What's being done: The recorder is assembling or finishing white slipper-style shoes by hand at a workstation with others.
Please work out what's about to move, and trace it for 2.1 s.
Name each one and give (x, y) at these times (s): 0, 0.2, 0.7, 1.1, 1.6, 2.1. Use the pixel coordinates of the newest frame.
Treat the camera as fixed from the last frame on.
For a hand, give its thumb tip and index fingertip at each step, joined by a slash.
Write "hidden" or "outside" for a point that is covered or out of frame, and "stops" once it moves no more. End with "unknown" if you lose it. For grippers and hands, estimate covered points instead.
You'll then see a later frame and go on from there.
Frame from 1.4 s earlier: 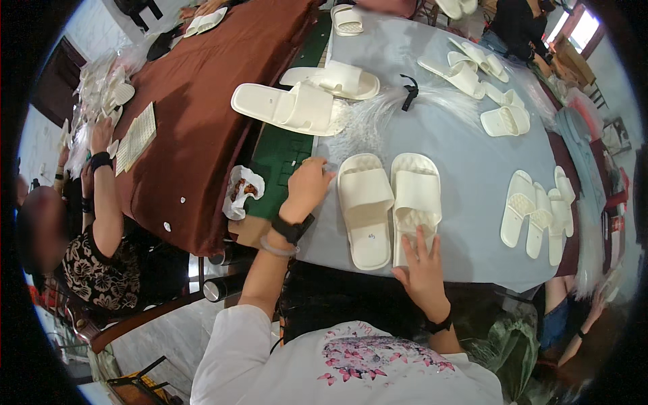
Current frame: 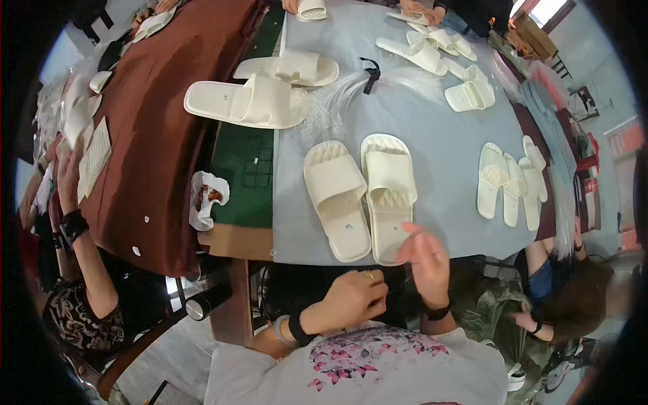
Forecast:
thin clear plastic tie: hidden hidden (372, 285) (382, 275) hidden hidden
left hand: (380, 298)/(375, 293) (369, 319)/(363, 314) (331, 301)/(321, 299) (323, 275)/(322, 284) (347, 239)/(351, 222) (352, 231)/(353, 212)
right hand: (421, 240)/(405, 229) (460, 217)/(447, 208) (409, 261)/(403, 266) (406, 218)/(398, 215) (415, 213)/(410, 199) (416, 140)/(418, 136)

